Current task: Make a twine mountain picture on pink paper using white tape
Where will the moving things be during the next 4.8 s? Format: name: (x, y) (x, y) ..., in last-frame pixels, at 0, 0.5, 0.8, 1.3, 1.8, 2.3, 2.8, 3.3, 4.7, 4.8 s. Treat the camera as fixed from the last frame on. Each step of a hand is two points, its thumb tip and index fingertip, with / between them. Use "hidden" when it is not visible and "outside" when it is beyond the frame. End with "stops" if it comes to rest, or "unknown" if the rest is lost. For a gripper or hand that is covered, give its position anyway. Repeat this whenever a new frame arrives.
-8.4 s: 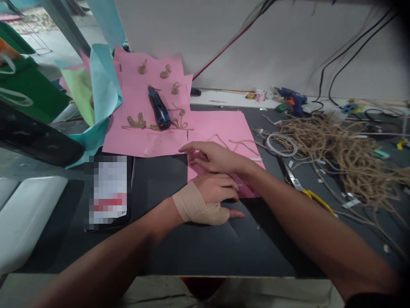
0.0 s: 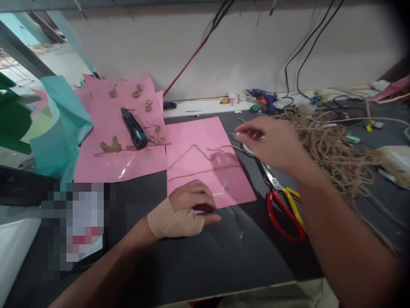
short piece of twine: (232, 147) (224, 145) (210, 167) (204, 166) (197, 171) (181, 173) (174, 176) (174, 175) (206, 168) (206, 169)
left hand: (221, 220)/(219, 212) (213, 206)/(213, 198) (208, 195)/(209, 176) (191, 182)/(190, 172) (186, 185)/(178, 178) (185, 189)/(180, 178) (175, 188)/(170, 177) (176, 186)/(170, 179) (195, 186)/(190, 176) (195, 186)/(190, 177)
right hand: (237, 139)/(235, 134) (228, 146)/(225, 148) (212, 169)/(211, 169) (215, 163)/(215, 164) (209, 168)/(208, 168) (183, 174)/(181, 167) (181, 177)/(175, 177) (179, 178)/(175, 179) (221, 167)/(215, 167) (221, 166)/(216, 167)

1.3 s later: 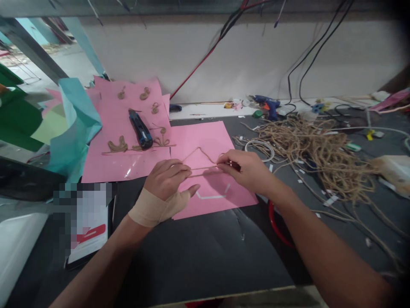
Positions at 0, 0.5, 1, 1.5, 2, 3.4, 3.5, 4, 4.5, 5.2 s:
short piece of twine: (208, 168) (201, 172) (185, 174) (178, 176) (178, 176) (210, 170) stops
left hand: (195, 183)/(194, 174) (190, 186)/(182, 178) (189, 189)/(184, 179) (179, 188)/(174, 178) (180, 187)/(175, 179) (199, 188)/(194, 177) (198, 188)/(193, 178) (198, 188)/(195, 177) (197, 187)/(193, 180) (197, 190)/(191, 182)
right hand: (219, 166)/(218, 166) (212, 170)/(212, 170) (187, 174)/(185, 168) (185, 178)/(179, 177) (184, 178)/(179, 179) (224, 169)/(219, 169) (225, 169)/(220, 169) (227, 169)/(222, 169) (230, 168)/(223, 170) (228, 172)/(220, 171)

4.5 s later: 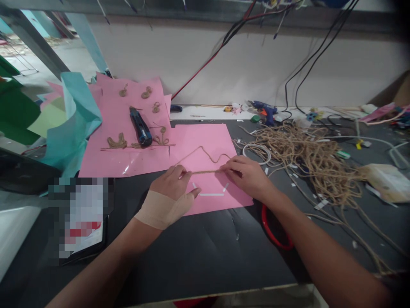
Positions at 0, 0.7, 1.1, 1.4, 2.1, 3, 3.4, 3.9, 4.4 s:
short piece of twine: (207, 171) (206, 173) (207, 173) (221, 171) (222, 171) (231, 170) (232, 171) (233, 170) (238, 170)
left hand: (195, 187)/(191, 179) (194, 190)/(189, 181) (202, 190)/(197, 180) (232, 199)/(222, 181) (234, 200)/(225, 174) (240, 200)/(228, 174) (240, 200)/(228, 174) (238, 198)/(228, 175) (245, 203)/(236, 171)
right hand: (227, 169)/(220, 171) (226, 173)/(218, 172) (226, 174)/(218, 173) (229, 174)/(218, 173) (234, 170)/(228, 167) (245, 170)/(240, 168) (243, 170)/(237, 171) (249, 171)/(241, 170) (245, 170)/(245, 172)

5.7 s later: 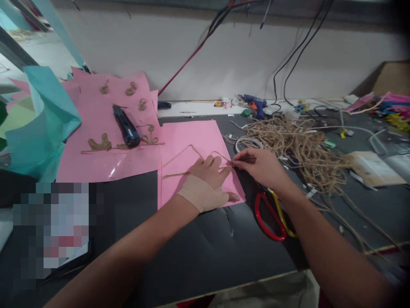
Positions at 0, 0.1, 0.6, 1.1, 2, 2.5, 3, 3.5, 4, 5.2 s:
white tape roll: (249, 146) (249, 146) (249, 146) (249, 146) (249, 146) (249, 146) (249, 146) (249, 146) (249, 146) (211, 144)
short piece of twine: (178, 175) (178, 174) (177, 175) (178, 175) (194, 169) stops
left hand: (240, 198)/(229, 170) (239, 198)/(229, 170) (239, 196)/(226, 170) (238, 194)/(224, 167) (239, 193)/(227, 168) (239, 192)/(226, 168) (234, 191)/(221, 174) (212, 198)/(201, 177) (201, 197)/(190, 176) (190, 188)/(192, 183)
right hand: (233, 163)/(234, 161) (233, 164)/(230, 164) (231, 164)/(229, 161) (235, 166)/(228, 165) (236, 160)/(234, 156) (230, 163)/(232, 159) (227, 163)/(227, 163) (231, 162)/(224, 163) (222, 175)/(206, 171) (211, 154)/(216, 149)

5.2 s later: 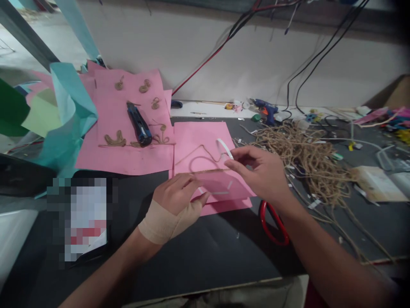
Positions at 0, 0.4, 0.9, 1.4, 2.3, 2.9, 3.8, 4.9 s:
white tape roll: (225, 151) (208, 164) (214, 166) (219, 168) (213, 171) (206, 179) (207, 177) (216, 175)
left hand: (203, 191)/(204, 186) (200, 188)/(200, 185) (205, 192)/(209, 178) (209, 195)/(211, 180) (207, 196)/(211, 179) (204, 199)/(212, 183) (206, 195)/(209, 181) (209, 199)/(213, 180)
right hand: (226, 161)/(229, 156) (222, 160)/(228, 161) (225, 164)/(218, 159) (212, 174)/(215, 157) (212, 180)/(214, 173) (215, 182)/(212, 178) (217, 180)/(211, 178) (222, 179)/(217, 175)

